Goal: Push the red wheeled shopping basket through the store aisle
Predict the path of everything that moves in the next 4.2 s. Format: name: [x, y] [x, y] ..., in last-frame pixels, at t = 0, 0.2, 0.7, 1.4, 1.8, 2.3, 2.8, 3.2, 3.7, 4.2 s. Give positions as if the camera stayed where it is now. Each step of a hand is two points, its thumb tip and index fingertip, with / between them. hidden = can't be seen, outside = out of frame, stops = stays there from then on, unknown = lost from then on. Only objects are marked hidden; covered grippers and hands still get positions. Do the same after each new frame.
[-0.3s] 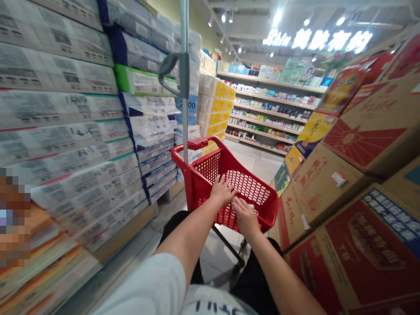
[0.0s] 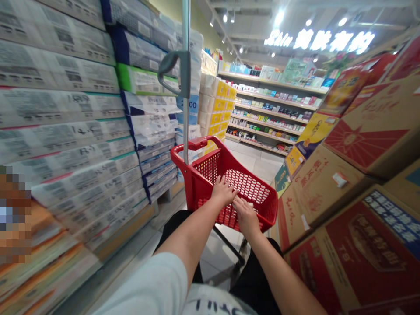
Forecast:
red wheeled shopping basket: [224, 184] [224, 183] [224, 183] [225, 184] [225, 185] [227, 186] [230, 188] [231, 189] stops
crumpled whitish cleaning cloth: [247, 206] [239, 203] [245, 205] [243, 204] [246, 207] [242, 208] [241, 212] [239, 214] [239, 214] [236, 218]
left hand: [238, 191]/[234, 189] [238, 191]/[234, 188] [237, 190]/[232, 190] [236, 191]/[232, 192] [239, 194]/[234, 191] [238, 195]/[237, 195] [234, 196]/[233, 198] [236, 198]/[233, 200] stops
right hand: [240, 206]/[234, 199] [242, 206]/[236, 200] [243, 206]/[239, 200] [244, 207]/[239, 200] [248, 210]/[244, 205] [245, 211]/[241, 205] [243, 217]/[239, 211] [240, 218]/[236, 213] [240, 218]/[236, 214] [239, 221]/[232, 217]

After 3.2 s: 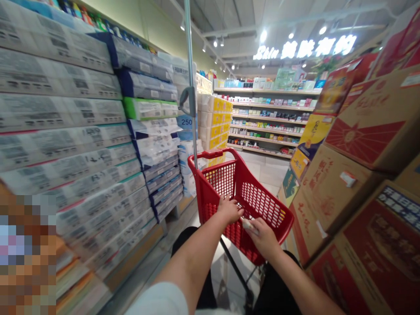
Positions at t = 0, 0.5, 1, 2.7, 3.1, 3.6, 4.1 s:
crumpled whitish cleaning cloth: [248, 226] [248, 226] [245, 231] [243, 226] [240, 227] [243, 229] [243, 232]
right hand: [250, 230]/[245, 226] [249, 231]/[245, 226] [249, 234]/[242, 230] [244, 230]/[238, 226] [241, 234]/[234, 225] [242, 232]/[238, 225] [241, 237]/[238, 228]

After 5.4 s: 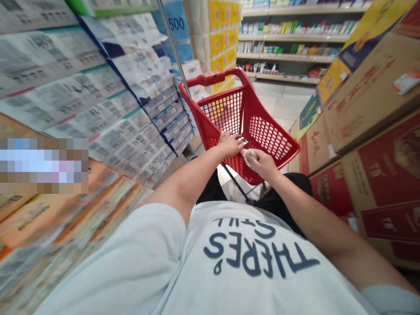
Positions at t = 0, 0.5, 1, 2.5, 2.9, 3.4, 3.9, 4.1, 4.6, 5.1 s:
left hand: [244, 144]/[243, 145] [246, 142]/[244, 143] [246, 142]/[245, 143] [246, 141]/[245, 143] [246, 141]/[246, 143] [247, 140]/[245, 142] [244, 138]/[248, 135] [244, 136]/[247, 129] [244, 138]/[246, 137] [243, 139]/[244, 139]
right hand: [246, 157]/[244, 154] [251, 154]/[250, 156] [250, 156]/[249, 152] [251, 163]/[240, 156] [252, 161]/[242, 154] [250, 152]/[243, 145] [246, 153]/[242, 146] [249, 156]/[240, 145] [248, 155]/[242, 144] [246, 157]/[239, 148]

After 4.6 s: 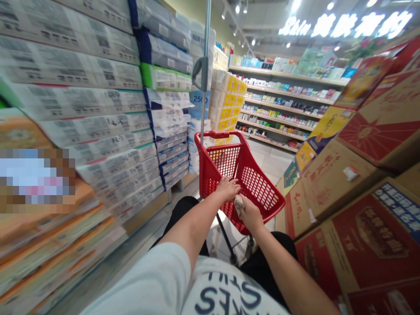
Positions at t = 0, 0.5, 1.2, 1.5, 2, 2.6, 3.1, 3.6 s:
crumpled whitish cleaning cloth: [238, 205] [234, 205] [246, 204] [245, 208] [247, 218] [231, 214] [234, 211] [232, 216]
left hand: [239, 189]/[240, 188] [237, 190]/[238, 189] [238, 186]/[239, 188] [239, 187]/[240, 188] [239, 187]/[238, 190] [229, 181]/[230, 181] [231, 186]/[230, 175] [233, 195]/[234, 182]
right hand: [241, 206]/[236, 195] [238, 208]/[233, 198] [241, 217]/[231, 210] [247, 216]/[237, 208] [253, 220]/[244, 209] [236, 214]/[235, 196] [242, 218]/[232, 202] [234, 212]/[234, 212]

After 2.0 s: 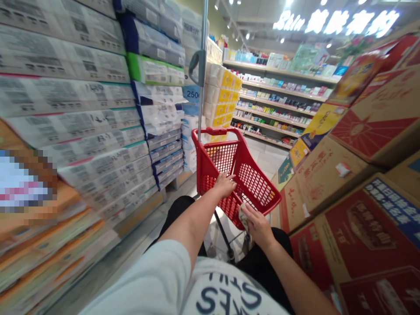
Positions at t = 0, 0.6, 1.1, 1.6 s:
crumpled whitish cleaning cloth: [244, 216] [228, 213] [231, 210] [230, 215]
left hand: [236, 185]/[235, 188] [226, 179]/[227, 180] [228, 184]/[227, 173] [230, 194]/[230, 180]
right hand: [250, 218]/[242, 208] [233, 213]/[232, 195] [239, 216]/[229, 201] [231, 211]/[231, 211]

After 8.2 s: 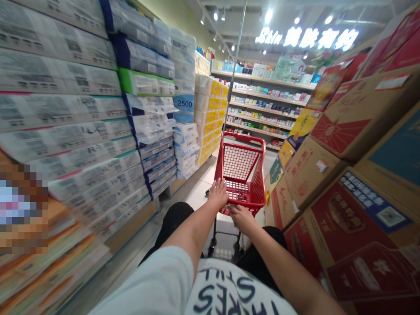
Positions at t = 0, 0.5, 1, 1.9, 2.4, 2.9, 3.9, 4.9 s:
crumpled whitish cleaning cloth: [230, 208] [234, 204] [233, 202] [233, 205] [234, 205] [235, 207] [239, 209] [236, 205]
right hand: [233, 218]/[229, 218] [239, 204]/[234, 197] [242, 207]/[235, 198] [239, 207]/[232, 198] [241, 207]/[233, 197] [244, 209]/[234, 198] [247, 211]/[240, 203] [246, 210]/[238, 199]

